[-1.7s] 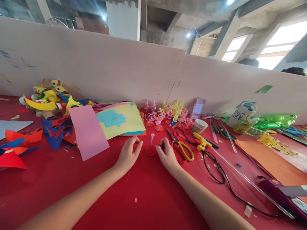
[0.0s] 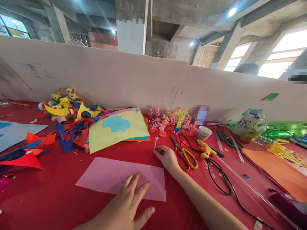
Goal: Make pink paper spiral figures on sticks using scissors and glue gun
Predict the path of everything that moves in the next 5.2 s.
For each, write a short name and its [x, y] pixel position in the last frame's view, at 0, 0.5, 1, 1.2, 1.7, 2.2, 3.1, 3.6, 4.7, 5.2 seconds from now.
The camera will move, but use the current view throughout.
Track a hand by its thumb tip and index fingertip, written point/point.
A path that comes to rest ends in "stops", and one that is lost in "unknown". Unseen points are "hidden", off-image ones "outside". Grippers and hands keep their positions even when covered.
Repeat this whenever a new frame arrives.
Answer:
pink paper sheet: [123, 179] [129, 170] [129, 171] [128, 170] [131, 164] [133, 164] [134, 164] [134, 163] [135, 164] [138, 167]
stick on a round red base: [155, 146] [150, 142] stops
left hand: [149, 210]/[149, 185] [149, 189]/[155, 176] [145, 186]/[148, 176] [143, 186]/[144, 178] [144, 175]/[143, 179] [140, 174]/[143, 175] [139, 175]/[149, 180] [138, 175]/[149, 180] [137, 177]/[148, 181] [143, 181]/[150, 184]
right hand: [155, 151]/[154, 150] [151, 147]/[149, 145] [154, 144]/[155, 144] [154, 166]/[154, 164] [155, 181]/[154, 178] [161, 175]/[162, 178] [170, 172]/[169, 172] [155, 182]/[149, 179] [177, 174]/[180, 181] [154, 181]/[149, 181]

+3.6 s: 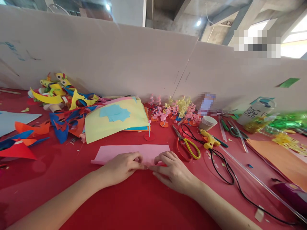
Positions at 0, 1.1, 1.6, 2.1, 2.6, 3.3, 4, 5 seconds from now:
pink paper sheet: [132, 155] [133, 155] [136, 158] [137, 160] [138, 161] [136, 162] stops
left hand: [137, 165]/[149, 171] [136, 167]/[148, 171] [142, 172]/[149, 174] [126, 171]/[126, 175] [123, 172]/[124, 177] [120, 174]/[122, 178] [120, 174]/[120, 177] [108, 175]/[108, 177]
right hand: [155, 172]/[148, 169] [178, 164]/[181, 171] [153, 171]/[149, 172] [153, 170]/[148, 172] [153, 173]/[138, 174] [139, 182]/[131, 175] [132, 186]/[125, 178] [125, 188]/[115, 177]

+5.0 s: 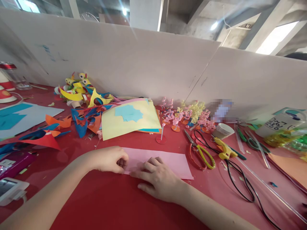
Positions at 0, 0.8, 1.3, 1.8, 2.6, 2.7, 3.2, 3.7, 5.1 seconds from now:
pink paper sheet: [149, 161] [149, 160] [149, 161] [149, 161] [147, 142] [168, 149] [174, 139] [183, 140] [150, 116]
left hand: [124, 171]/[123, 173] [120, 171]/[120, 172] [115, 170]/[116, 171] [106, 168]/[110, 166] unknown
right hand: [139, 186]/[130, 174] [133, 183]/[126, 173] [132, 184]/[125, 174] [132, 184]/[125, 174] [163, 141]/[159, 141] [192, 120]/[187, 124] [219, 105]/[201, 112] [221, 105]/[210, 111] [172, 126]/[173, 133]

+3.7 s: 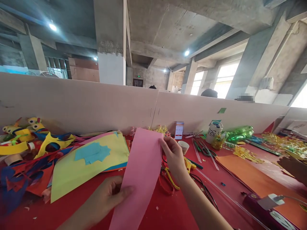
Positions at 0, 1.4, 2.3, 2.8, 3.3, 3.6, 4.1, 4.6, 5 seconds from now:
pink paper sheet: [140, 176] [112, 159] [88, 143] [76, 142] [63, 141] [75, 142] [78, 142] stops
scissors with red and yellow handles: [168, 177] [168, 177] [164, 164] [160, 155] [141, 182] [141, 181] [140, 181] [139, 180] [141, 178]
left hand: [134, 184]/[138, 188] [108, 159]/[110, 158] [89, 149]/[88, 146] unknown
right hand: [161, 139]/[158, 143] [133, 163]/[137, 169] [165, 173]/[172, 177] [154, 155]/[151, 162] [138, 176]/[145, 201] [137, 177]/[145, 198] [134, 178]/[145, 197] [135, 178]/[147, 196] [135, 178]/[146, 191]

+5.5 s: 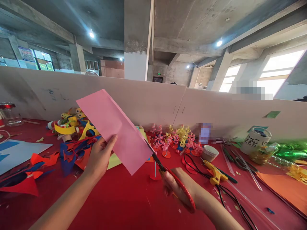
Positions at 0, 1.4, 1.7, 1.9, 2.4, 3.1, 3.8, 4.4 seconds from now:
pink paper sheet: [117, 130] [122, 133] [122, 133] [122, 133] [131, 141] [130, 141] [129, 142] [131, 151]
left hand: [119, 135]/[119, 136] [125, 140]/[126, 138] [125, 140]/[126, 137] [125, 140]/[126, 137] [132, 145]/[134, 144] [133, 146]/[134, 145] [131, 147]/[132, 143] [128, 144]/[129, 139]
right hand: [162, 171]/[168, 195] [166, 171]/[172, 189] [165, 171]/[172, 188] [164, 170]/[171, 190] [170, 171]/[164, 192] [169, 172]/[167, 191] [166, 172]/[172, 186] [167, 178]/[163, 198]

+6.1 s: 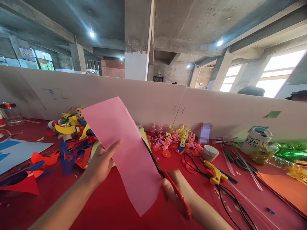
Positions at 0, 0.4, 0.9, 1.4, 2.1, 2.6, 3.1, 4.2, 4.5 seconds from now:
pink paper sheet: [127, 150] [130, 153] [135, 159] [135, 162] [137, 163] [138, 165] [142, 167] [141, 171] [141, 174]
left hand: [123, 139]/[124, 138] [127, 142]/[126, 136] [132, 147]/[133, 141] [132, 148]/[134, 142] unknown
right hand: [159, 178]/[167, 196] [167, 180]/[163, 195] [167, 181]/[168, 194] [165, 183]/[167, 191] [162, 183]/[170, 190] [166, 182]/[167, 192] [169, 180]/[166, 191] [163, 180]/[171, 189] [166, 185]/[167, 193]

